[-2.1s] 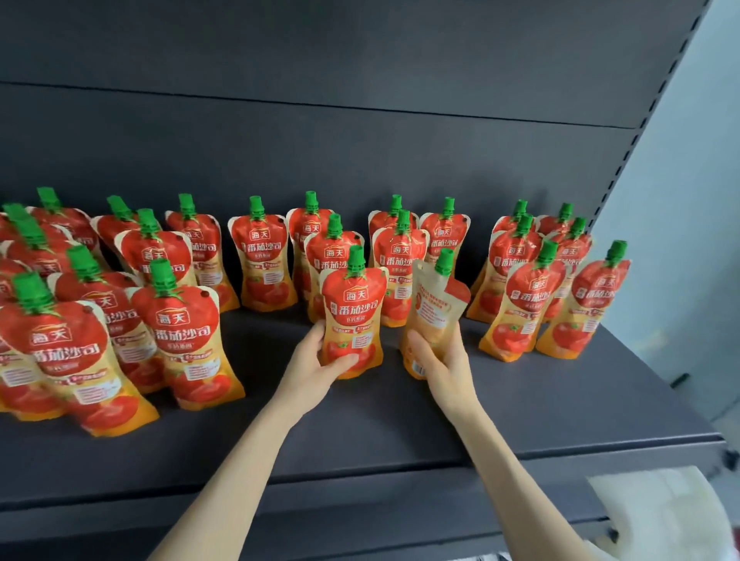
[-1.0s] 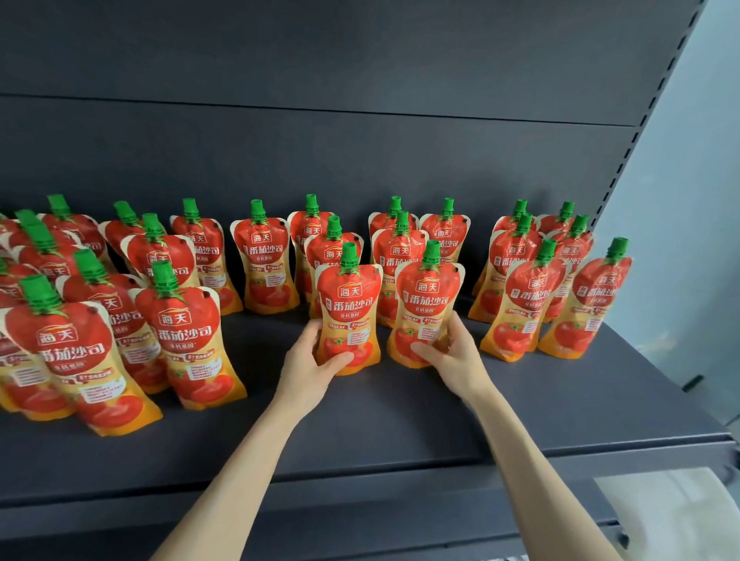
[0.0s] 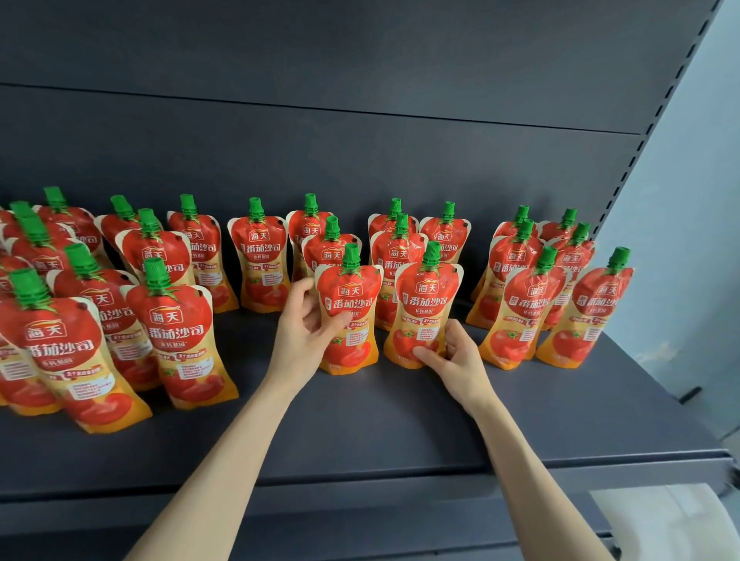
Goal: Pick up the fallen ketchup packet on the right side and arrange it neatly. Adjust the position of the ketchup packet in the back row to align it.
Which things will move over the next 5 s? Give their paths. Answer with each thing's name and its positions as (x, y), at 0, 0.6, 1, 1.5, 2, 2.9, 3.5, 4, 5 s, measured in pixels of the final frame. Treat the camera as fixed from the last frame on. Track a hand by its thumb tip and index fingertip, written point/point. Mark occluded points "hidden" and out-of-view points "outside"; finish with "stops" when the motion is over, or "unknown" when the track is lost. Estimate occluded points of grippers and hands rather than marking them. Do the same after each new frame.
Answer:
left hand: (351, 314)/(330, 281) (357, 349)/(342, 312) (357, 351)/(336, 312) (310, 388)/(306, 364) outside outside outside outside outside
right hand: (414, 346)/(423, 326) (416, 346)/(424, 327) (419, 347)/(425, 325) (419, 367)/(418, 358) (44, 457)/(47, 439) outside outside outside outside

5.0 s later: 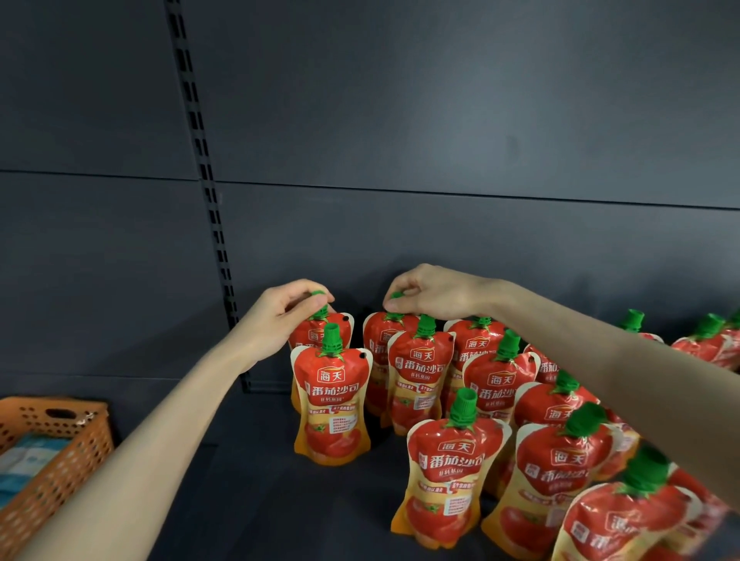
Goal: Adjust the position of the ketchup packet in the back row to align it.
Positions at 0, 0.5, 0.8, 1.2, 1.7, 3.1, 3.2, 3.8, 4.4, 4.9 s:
red ketchup pouch: (385, 347) (390, 329) stops
red ketchup pouch: (331, 401) (331, 401) (333, 402) (315, 394) (315, 394) (314, 399) (314, 375) stops
red ketchup pouch: (417, 377) (417, 377) (419, 380) (394, 387) (392, 387) (391, 393) (395, 363) stops
red ketchup pouch: (449, 477) (449, 477) (449, 477) (449, 477) (449, 477) (449, 477) (449, 477) (460, 485) (322, 489) (309, 461)
red ketchup pouch: (549, 407) (549, 407) (549, 407) (549, 407) (549, 407) (549, 407) (549, 407) (544, 472) (417, 484) (402, 454)
left hand: (323, 294)/(335, 299) (319, 292)/(326, 284) (333, 338)/(346, 329) (316, 330)/(327, 325) (316, 333)/(330, 326) (313, 321)/(317, 301) (314, 317)/(315, 291) (500, 429)/(489, 407) (338, 417)/(353, 402) (327, 513)/(305, 465)
right hand: (382, 301)/(381, 308) (401, 304)/(403, 289) (413, 337)/(404, 329) (386, 334)/(378, 333) (386, 341)/(380, 334) (393, 339)/(385, 316) (412, 334)/(404, 314) (586, 426)/(571, 407) (425, 400)/(414, 387) (377, 497)/(405, 449)

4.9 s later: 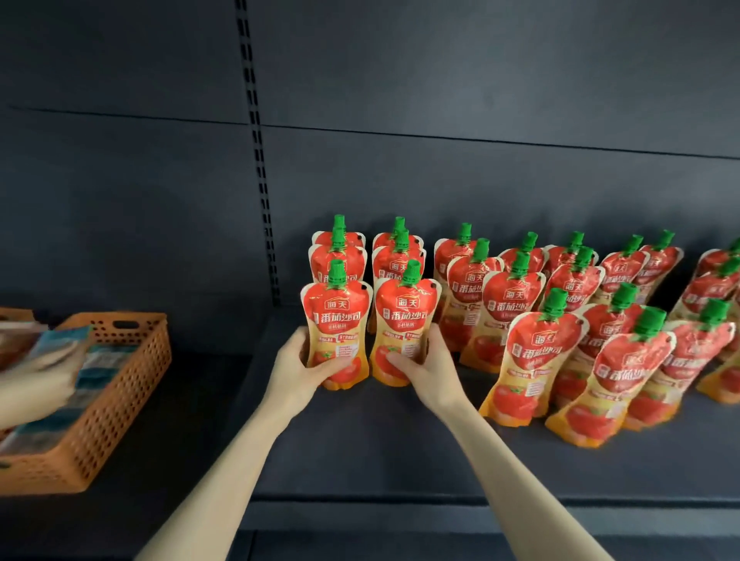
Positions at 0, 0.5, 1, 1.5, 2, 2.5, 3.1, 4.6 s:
red ketchup pouch: (336, 331) (339, 311) (338, 309) (337, 309) (337, 309) (338, 281) stops
red ketchup pouch: (402, 329) (401, 309) (401, 309) (401, 309) (402, 309) (405, 281) stops
red ketchup pouch: (530, 365) (530, 365) (530, 365) (530, 365) (530, 365) (530, 365) (530, 365) (380, 394)
red ketchup pouch: (613, 385) (613, 385) (613, 385) (613, 385) (613, 385) (613, 385) (613, 385) (467, 394)
left hand: (352, 355)/(335, 329) (347, 339)/(332, 324) (348, 340)/(329, 321) (347, 339)/(330, 322) (346, 339)/(328, 320) (338, 348)/(310, 320) (563, 408)/(566, 397) (408, 412)/(393, 397)
right hand: (386, 350)/(405, 322) (388, 334)/(405, 314) (390, 337)/(408, 316) (392, 336)/(407, 318) (392, 337)/(409, 317) (406, 342)/(424, 319) (643, 409)/(634, 399) (461, 416)/(467, 399)

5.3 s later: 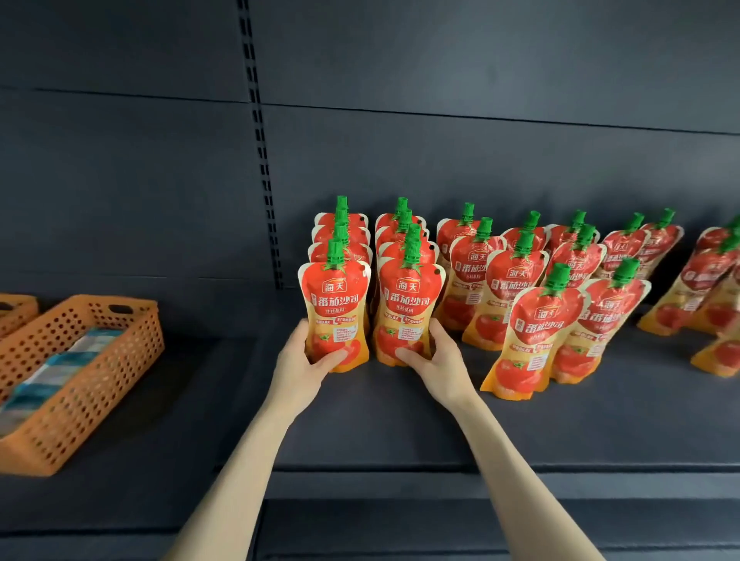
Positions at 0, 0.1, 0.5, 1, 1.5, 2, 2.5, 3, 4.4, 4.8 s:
red ketchup pouch: (335, 312) (336, 312) (336, 312) (340, 310) (339, 312) (338, 311) (339, 310) (343, 284) stops
red ketchup pouch: (406, 311) (408, 311) (410, 311) (411, 312) (411, 311) (411, 311) (411, 311) (416, 279) stops
red ketchup pouch: (532, 340) (532, 340) (532, 340) (532, 340) (532, 340) (532, 340) (532, 340) (532, 340) (454, 368) (338, 358)
red ketchup pouch: (597, 327) (597, 327) (597, 327) (597, 327) (597, 327) (597, 327) (597, 327) (597, 327) (537, 353) (421, 356)
left hand: (349, 347)/(331, 319) (347, 346)/(329, 322) (347, 349)/(323, 323) (347, 350)/(329, 326) (347, 349)/(331, 328) (347, 349)/(330, 327) (348, 350)/(326, 322) (423, 355)/(423, 346) (476, 377)/(462, 355) (351, 373)/(340, 349)
right hand: (396, 346)/(408, 316) (398, 345)/(409, 318) (397, 347)/(414, 321) (402, 346)/(417, 323) (403, 345)/(416, 323) (403, 346)/(416, 324) (403, 347)/(418, 322) (520, 366)/(517, 357) (533, 358)/(523, 339) (416, 362)/(416, 344)

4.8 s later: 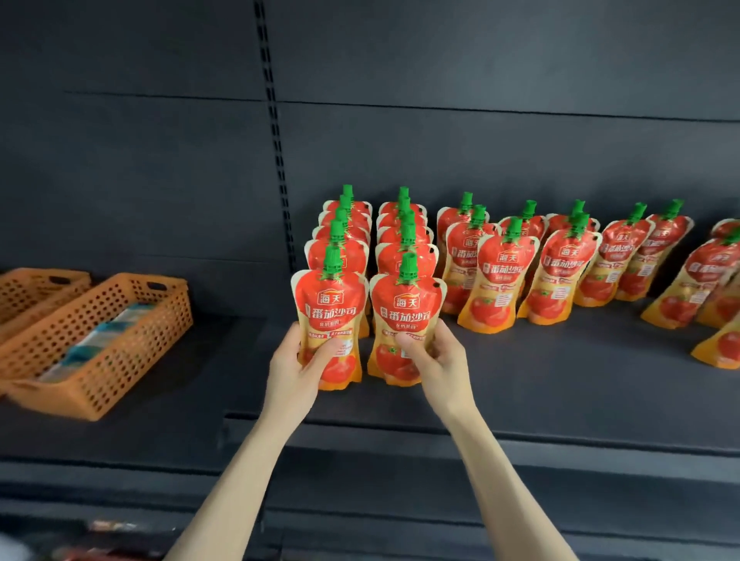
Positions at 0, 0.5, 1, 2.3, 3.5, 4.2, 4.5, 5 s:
left hand: (340, 338)/(332, 318) (342, 352)/(329, 325) (342, 355)/(323, 332) (339, 352)/(324, 332) (340, 354)/(320, 328) (485, 259)/(488, 254) (521, 192)/(513, 186) (481, 195)/(472, 188)
right hand: (400, 333)/(402, 318) (392, 353)/(407, 331) (395, 354)/(413, 330) (397, 353)/(413, 329) (395, 353)/(414, 328) (542, 256)/(536, 252) (570, 194)/(563, 190) (528, 212)/(514, 201)

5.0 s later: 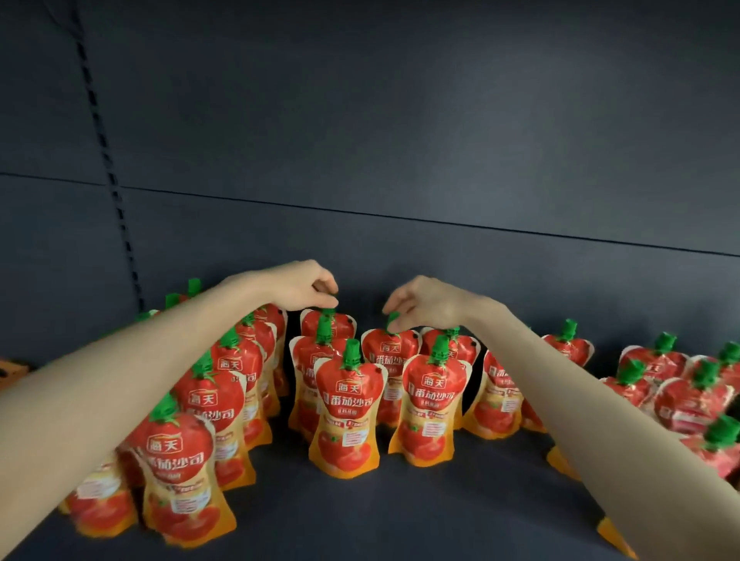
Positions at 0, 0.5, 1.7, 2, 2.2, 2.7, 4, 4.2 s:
red ketchup pouch: (390, 356) (386, 345) (379, 347) (363, 348) stops
red ketchup pouch: (429, 407) (429, 407) (429, 407) (429, 407) (428, 407) (393, 392) (384, 392) (384, 392)
left hand: (338, 303)/(338, 291) (337, 311)/(338, 310) (342, 301)/(341, 299) (345, 301)/(345, 301) (334, 330)/(339, 324) (323, 325)/(328, 322) (320, 327)/(329, 322) (322, 311)/(328, 306)
right hand: (387, 327)/(381, 311) (382, 319)/(376, 314) (383, 318)/(380, 301) (401, 310)/(401, 298) (419, 350)/(419, 329) (387, 344)/(383, 333) (378, 336)/(374, 324) (393, 329)/(391, 314)

